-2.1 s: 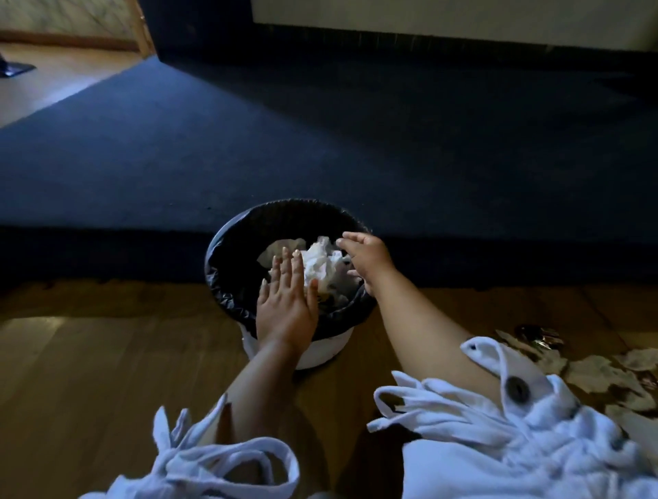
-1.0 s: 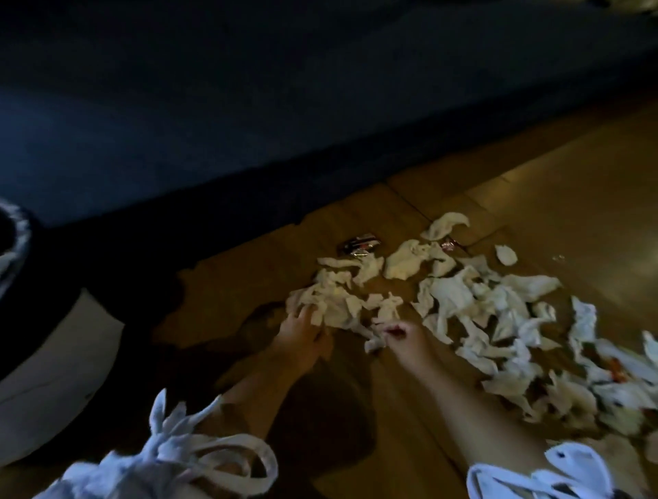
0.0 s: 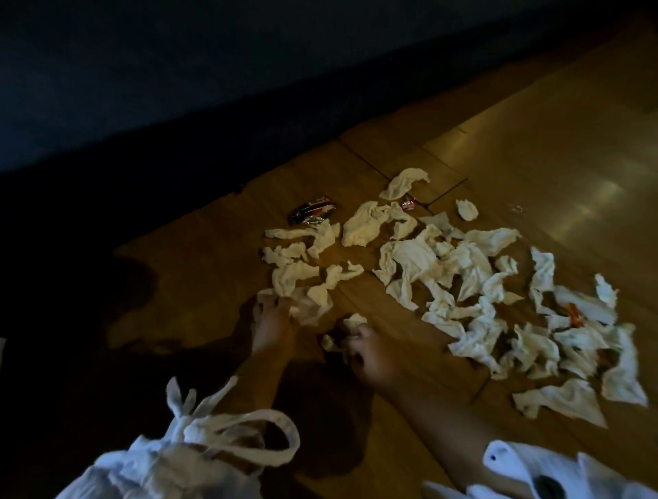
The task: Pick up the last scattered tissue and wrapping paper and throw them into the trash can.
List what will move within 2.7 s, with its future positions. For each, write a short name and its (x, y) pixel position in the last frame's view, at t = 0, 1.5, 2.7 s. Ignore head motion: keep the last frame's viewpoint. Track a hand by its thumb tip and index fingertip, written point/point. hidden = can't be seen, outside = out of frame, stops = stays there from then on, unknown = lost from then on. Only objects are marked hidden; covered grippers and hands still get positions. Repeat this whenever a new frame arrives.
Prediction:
crumpled white tissue bunch: (303, 293) (369, 335) hidden
crumpled white tissue bunch: (347, 329) (483, 348) outside
left hand: (295, 315)/(290, 292) (363, 344)/(353, 312) unknown
right hand: (348, 349)/(340, 338) (485, 367)/(490, 354) outside

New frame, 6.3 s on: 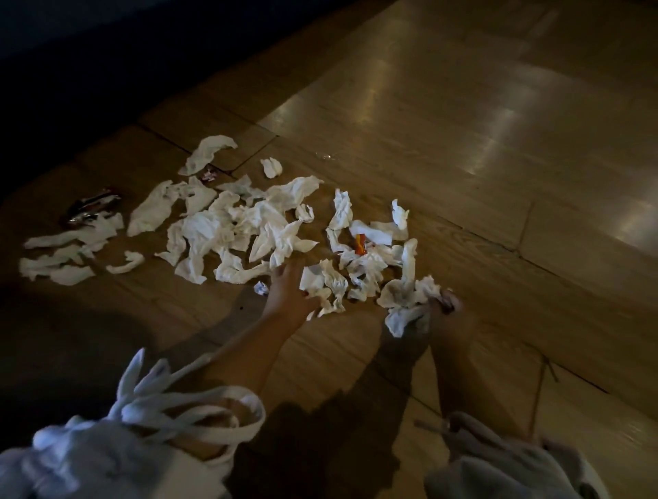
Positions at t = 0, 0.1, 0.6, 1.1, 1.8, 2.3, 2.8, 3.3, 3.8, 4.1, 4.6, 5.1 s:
crumpled white tissue bunch: (325, 285) (327, 286) (303, 320) (121, 345) hidden hidden hidden hidden hidden hidden hidden hidden
crumpled white tissue bunch: (409, 293) (403, 287) (362, 277) (211, 295) hidden hidden hidden hidden hidden hidden hidden hidden
crumpled white tissue bunch: hidden hidden hidden hidden hidden hidden hidden hidden (169, 322) (190, 327) (267, 267) (232, 280)
left hand: (322, 300)/(309, 261) (328, 306)/(310, 258) (301, 325)/(295, 309) (126, 346)/(126, 334) unknown
right hand: (435, 301)/(441, 294) (420, 290)/(427, 282) (355, 284)/(357, 270) (198, 306)/(229, 297) unknown

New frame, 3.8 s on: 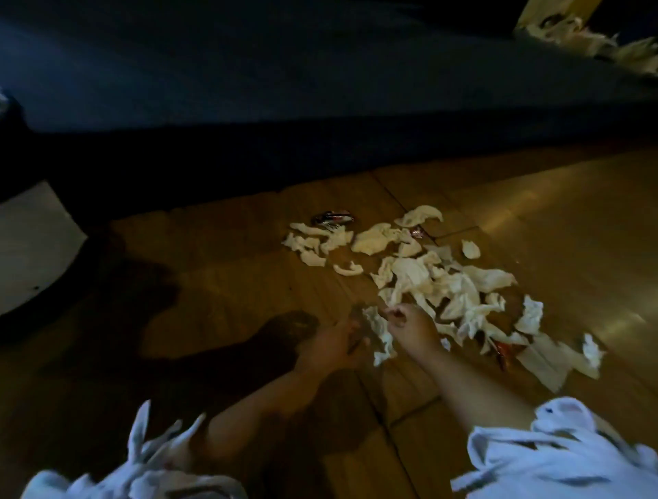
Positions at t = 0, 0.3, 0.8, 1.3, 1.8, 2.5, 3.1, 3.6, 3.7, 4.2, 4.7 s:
torn white tissue scraps: (304, 247) (304, 247) (304, 247) (308, 250) (351, 265) (344, 317) (325, 319) (145, 224) (81, 188) outside hidden
crumpled white tissue bunch: (379, 332) (384, 344) (456, 330) (420, 324) (419, 321) (413, 322) (362, 336) (241, 233) (169, 204) outside hidden
left hand: (364, 335)/(354, 327) (375, 357)/(364, 343) (353, 324)/(343, 305) (323, 268)/(306, 235) (361, 283)/(358, 270) (347, 314)/(344, 308) (335, 315)/(333, 311) (142, 208)/(146, 209) (65, 175)/(75, 177) outside outside
right hand: (387, 321)/(387, 314) (388, 351)/(380, 338) (452, 333)/(450, 330) (425, 333)/(419, 327) (423, 328)/(417, 313) (425, 322)/(423, 310) (377, 339)/(370, 337) (227, 219)/(237, 211) (148, 187)/(163, 179) outside outside

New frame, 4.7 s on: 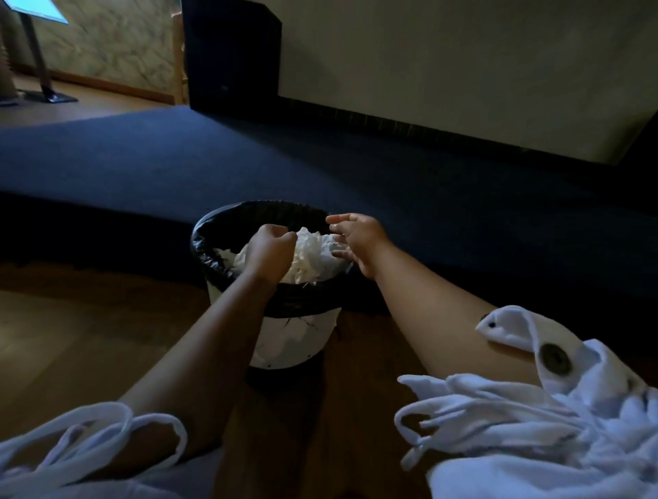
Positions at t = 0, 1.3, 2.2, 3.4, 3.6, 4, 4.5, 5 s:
crumpled white tissue bunch: hidden outside outside outside outside outside outside (607, 474)
white tissue pieces: outside outside outside outside outside outside outside (635, 485)
left hand: (294, 234)/(301, 240) outside outside outside outside outside/(602, 469) outside (602, 496)/(586, 478)
right hand: (334, 229)/(323, 222) outside outside outside outside outside outside outside

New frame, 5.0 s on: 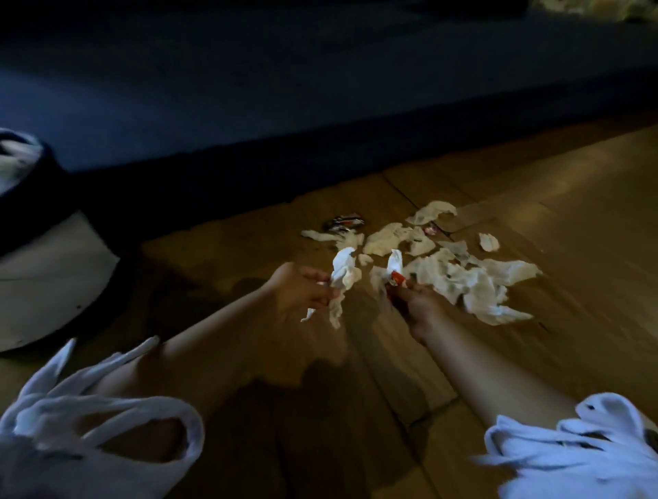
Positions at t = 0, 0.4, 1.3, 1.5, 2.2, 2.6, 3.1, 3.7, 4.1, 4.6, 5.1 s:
orange candy wrapper: (397, 278) (210, 209) outside outside outside outside hidden hidden hidden hidden hidden
crumpled white tissue bunch: (341, 276) (93, 227) outside outside hidden hidden hidden hidden hidden hidden hidden
white tissue pieces: (389, 270) (190, 214) outside outside hidden hidden hidden hidden hidden hidden hidden
crumpled white tissue bunch: (440, 272) (440, 272) (440, 272) (440, 272) (440, 272) (440, 272) (440, 272) (426, 272) (430, 292) (400, 311) (285, 253)
crumpled white tissue: (489, 300) (489, 300) (489, 300) (489, 300) (489, 300) (489, 300) (480, 298) (491, 294) (467, 279) (445, 314) (326, 264)
left hand: (334, 295)/(332, 287) (92, 236)/(104, 232) outside outside (79, 192)/(83, 188) (317, 286)/(315, 277) (408, 344)/(402, 330) (450, 296)/(445, 268) (424, 299)/(423, 296) (388, 316)/(383, 303) (271, 265)/(263, 251)
right hand: (387, 290)/(389, 285) (192, 229)/(213, 218) outside outside (133, 191)/(129, 186) (379, 308)/(373, 308) (478, 316)/(478, 295) (504, 305)/(508, 294) (460, 284)/(461, 271) (450, 314)/(445, 308) (330, 265)/(329, 260)

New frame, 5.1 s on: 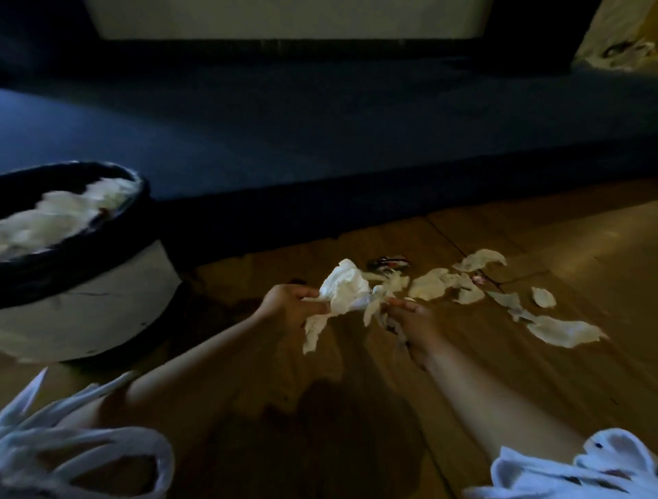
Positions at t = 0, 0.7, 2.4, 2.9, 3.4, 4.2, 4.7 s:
crumpled white tissue bunch: (339, 291) outside hidden hidden hidden hidden hidden
crumpled white tissue: (380, 307) (5, 175) hidden hidden hidden hidden hidden
torn white tissue scraps: (385, 281) (385, 281) (385, 281) (389, 279) (394, 295) (306, 280) (14, 154)
crumpled white tissue bunch: (564, 331) hidden (544, 324) (505, 303) (447, 284) (358, 275) (75, 140)
left hand: (331, 304)/(322, 289) outside (459, 376)/(459, 369) (409, 286)/(404, 283) (414, 311)/(408, 305) (313, 281)/(303, 276) (5, 158)/outside
right hand: (384, 308)/(381, 302) (39, 163)/(46, 172) (526, 326)/(540, 317) (487, 306)/(485, 302) (427, 296)/(426, 287) (353, 269)/(356, 265) (85, 136)/(85, 133)

